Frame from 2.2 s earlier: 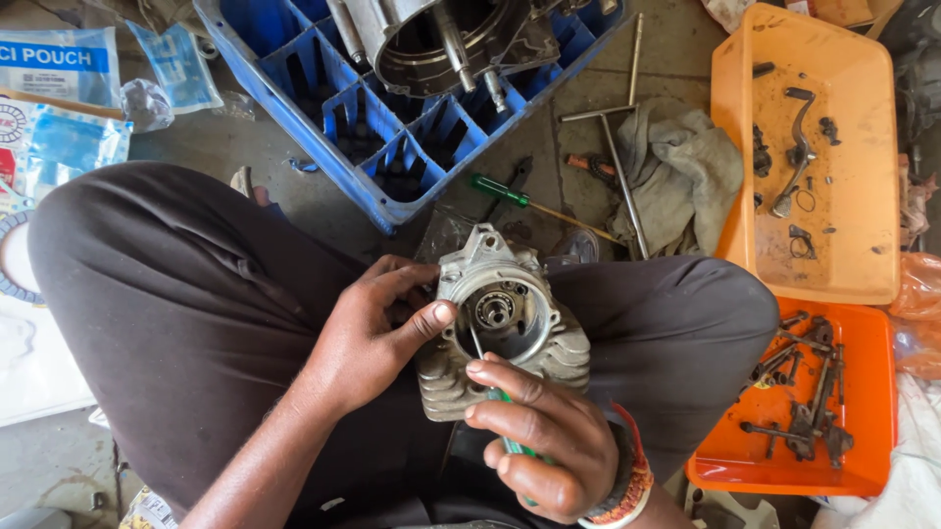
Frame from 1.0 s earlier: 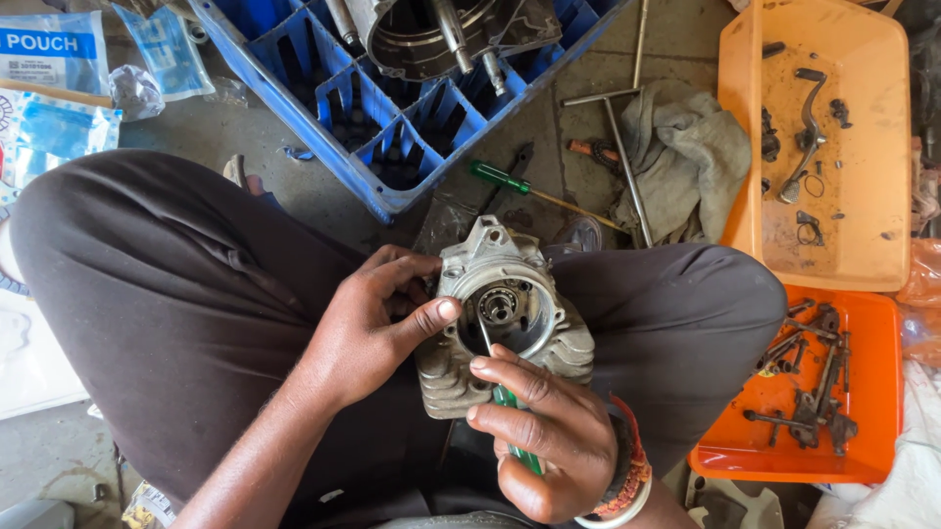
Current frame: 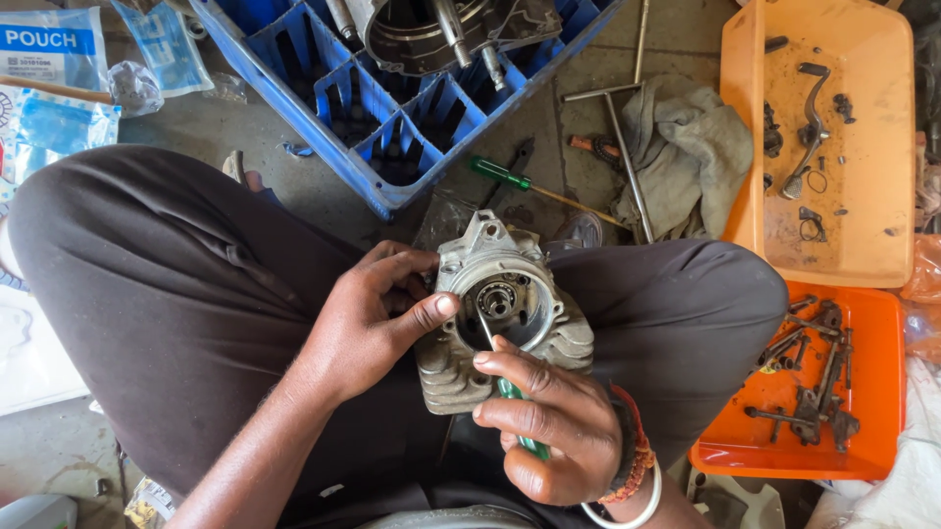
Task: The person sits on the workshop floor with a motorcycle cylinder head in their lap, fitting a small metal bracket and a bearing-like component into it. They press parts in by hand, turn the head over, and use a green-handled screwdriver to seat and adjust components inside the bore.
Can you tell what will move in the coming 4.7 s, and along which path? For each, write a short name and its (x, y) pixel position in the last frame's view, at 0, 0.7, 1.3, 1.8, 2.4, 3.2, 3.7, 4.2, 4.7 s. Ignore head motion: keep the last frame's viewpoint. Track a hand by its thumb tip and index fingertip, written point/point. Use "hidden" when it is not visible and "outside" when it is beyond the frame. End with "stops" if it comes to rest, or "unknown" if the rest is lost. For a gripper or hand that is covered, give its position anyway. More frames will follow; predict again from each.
grey finned cylinder head: (501, 316) (501, 324) (486, 321) (498, 339) (498, 334) (499, 349) (501, 340) (497, 320) (509, 303)
green-handled screwdriver with steel shaft: (509, 388) (828, 370) (562, 322) (620, 284) (606, 273) (646, 288) (513, 202) (533, 185) (670, 297)
left hand: (457, 304)/(441, 262) (458, 316)/(441, 268) (436, 289)/(438, 266) (428, 308)/(432, 282) (427, 301)/(431, 281) (471, 394)/(457, 259) (482, 392)/(455, 259) (495, 329)/(447, 224) (517, 275)/(470, 219)
right hand: (494, 413)/(527, 442) (761, 355)/(786, 333) (522, 308)/(531, 249) (579, 278)/(577, 263) (564, 282)/(561, 270) (606, 287)/(596, 267) (531, 200)/(531, 198) (534, 197)/(543, 189) (612, 277)/(623, 257)

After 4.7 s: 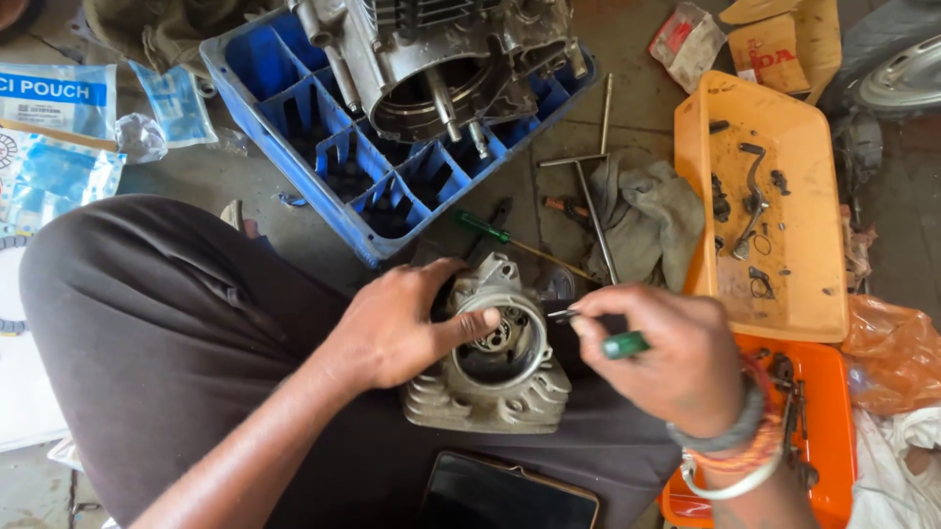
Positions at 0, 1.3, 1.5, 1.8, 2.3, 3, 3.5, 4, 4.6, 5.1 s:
green-handled screwdriver with steel shaft: (632, 344) (537, 334) (547, 328) (564, 325) (558, 320) (537, 407) (539, 389) (562, 370) (560, 337) (675, 369)
small metal bracket: (563, 313) (505, 317) (510, 318) (513, 327) (503, 333) hidden hidden (519, 343) stops
left hand: (499, 322)/(456, 270) (491, 323)/(470, 249) (479, 342)/(471, 258) (478, 334)/(471, 259) (480, 325)/(455, 279) (480, 330)/(467, 260) (479, 327)/(469, 257) (475, 325)/(466, 261) (475, 328)/(439, 328) (484, 331)/(457, 312)
right hand: (582, 325)/(592, 308) (518, 325)/(538, 319) (513, 317)/(546, 317) (518, 322)/(551, 312) (510, 331)/(531, 298) (516, 379)/(516, 327) (511, 366)/(509, 325) (513, 361)/(537, 300) (530, 335)/(527, 308) (826, 395)/(706, 403)

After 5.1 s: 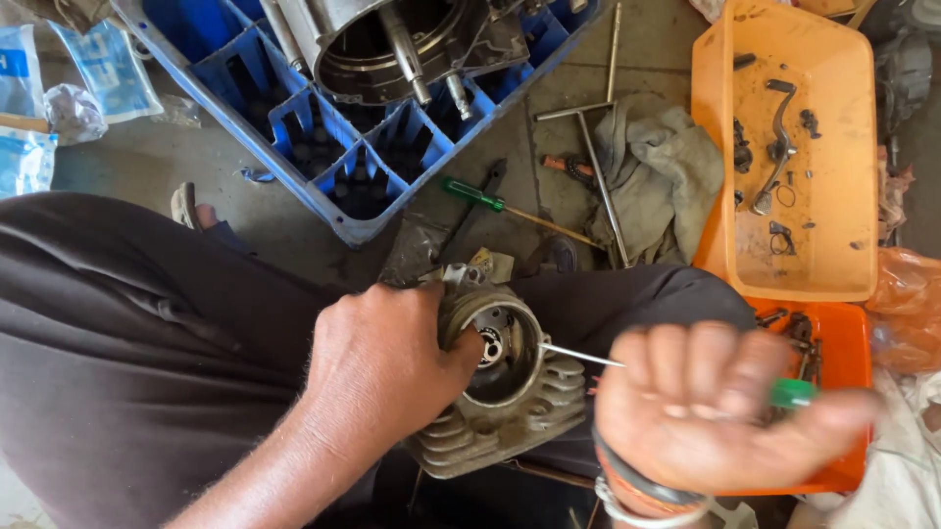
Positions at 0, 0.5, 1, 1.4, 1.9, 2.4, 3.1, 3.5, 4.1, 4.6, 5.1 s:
green-handled screwdriver with steel shaft: (698, 378) (647, 351) (632, 345) (608, 358) (673, 366) (541, 371) (554, 372) (590, 369) (577, 383) (588, 388) (521, 387)
left hand: (470, 335)/(439, 310) (477, 335)/(435, 315) (474, 337)/(434, 316) (476, 337)/(434, 314) (470, 334)/(437, 311) (465, 357)/(426, 312) (456, 358)/(420, 317) (470, 365)/(443, 290) (471, 395)/(473, 282) (497, 428)/(463, 336) (487, 425)/(458, 344)
right hand: (890, 416)/(738, 425) (742, 357)/(648, 383) (717, 347)/(628, 380) (679, 365)/(597, 387) (730, 368)/(637, 368) (532, 370)/(509, 322) (521, 358)/(516, 336) (539, 358)/(546, 332) (529, 379)/(536, 346) (539, 367)/(555, 329) (517, 387)/(505, 333)

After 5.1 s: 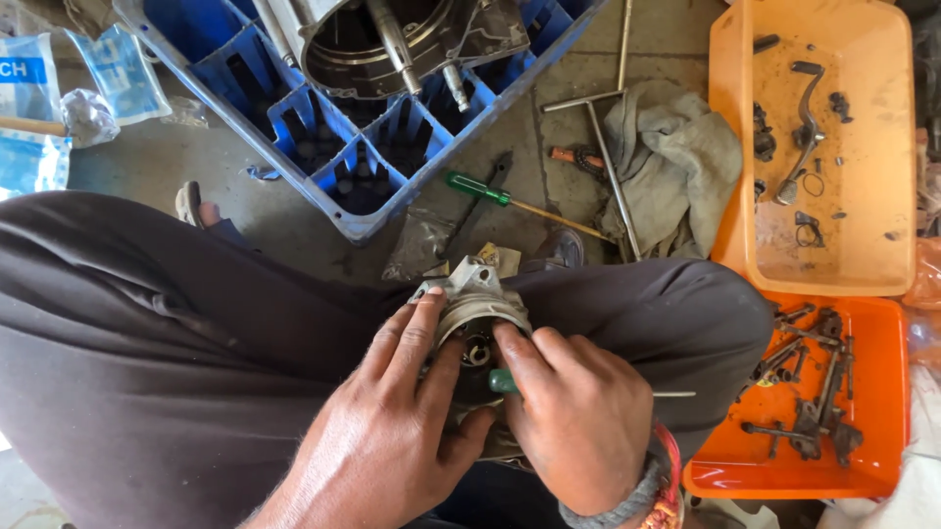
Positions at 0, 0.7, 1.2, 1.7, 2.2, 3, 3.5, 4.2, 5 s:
green-handled screwdriver with steel shaft: (520, 382) (518, 379) (515, 376) (521, 379) (526, 381) (513, 377) (523, 387) (660, 417) (629, 386)
left hand: (485, 420)/(455, 338) (477, 414)/(448, 343) (469, 416)/(453, 334) (468, 421)/(457, 347) (463, 415)/(456, 338) (453, 421)/(453, 337) (453, 424)/(456, 330) (452, 415)/(460, 320) (452, 413)/(462, 317)
right hand: (518, 382)/(504, 327) (516, 389)/(500, 328) (512, 389)/(497, 330) (521, 388)/(501, 335) (524, 381)/(503, 332) (516, 381)/(504, 324) (507, 375)/(495, 334) (791, 454)/(696, 477) (737, 393)/(651, 426)

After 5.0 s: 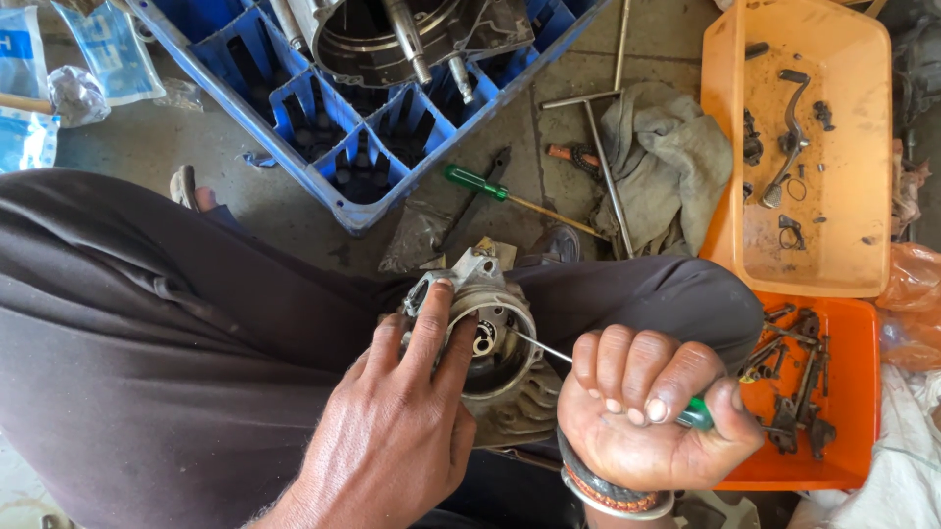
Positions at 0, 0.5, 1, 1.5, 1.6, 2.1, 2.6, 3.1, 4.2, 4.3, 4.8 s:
green-handled screwdriver with steel shaft: (632, 386) (617, 392) (623, 390) (633, 381) (632, 379) (540, 378) (642, 378) (623, 362) (674, 431) (612, 448) (523, 382)
left hand: (453, 412)/(464, 316) (455, 412)/(464, 317) (459, 417)/(466, 318) (459, 415)/(466, 318) (458, 413)/(466, 318) (454, 418)/(466, 316) (456, 412)/(466, 309) (455, 409)/(465, 305) (454, 412)/(459, 313) (452, 417)/(461, 315) (440, 397)/(433, 344)
right hand: (737, 394)/(654, 425) (718, 406)/(630, 423) (741, 414)/(653, 432) (744, 387)/(657, 414) (743, 378)/(657, 405) (561, 364)/(564, 398) (756, 374)/(679, 407) (732, 351)/(663, 386) (755, 385)/(702, 426) (596, 393)/(580, 387) (506, 353)/(503, 321)

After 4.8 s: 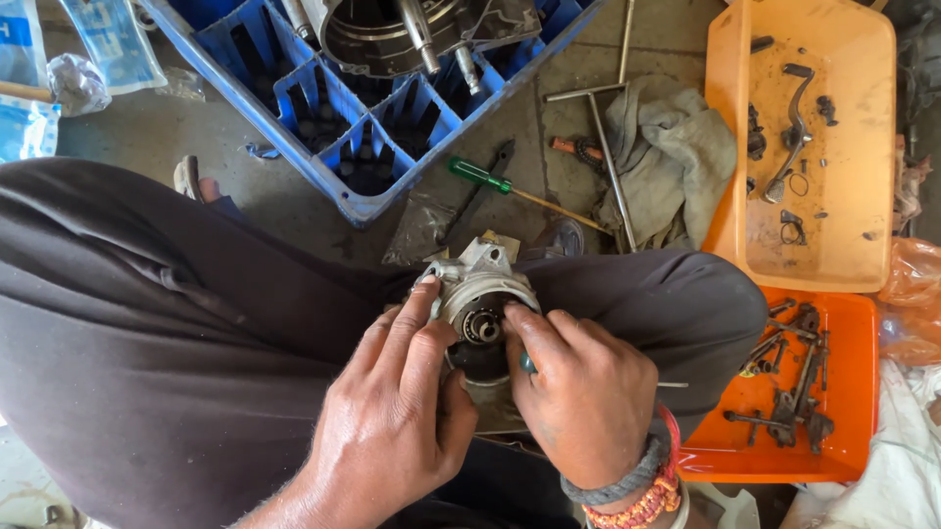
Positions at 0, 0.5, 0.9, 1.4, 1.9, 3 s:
green-handled screwdriver with steel shaft: (532, 364) (534, 356) (536, 363) (710, 387) (797, 379) (780, 337)
left hand: (450, 379)/(443, 325) (452, 389)/(460, 317) (452, 409)/(462, 321) (451, 410)/(464, 323) (441, 391)/(457, 333) (436, 358)/(448, 344)
right hand: (515, 335)/(512, 304) (516, 331)/(511, 302) (513, 332)/(511, 308) (659, 336)/(670, 316) (770, 338)/(768, 330) (757, 293)/(767, 300)

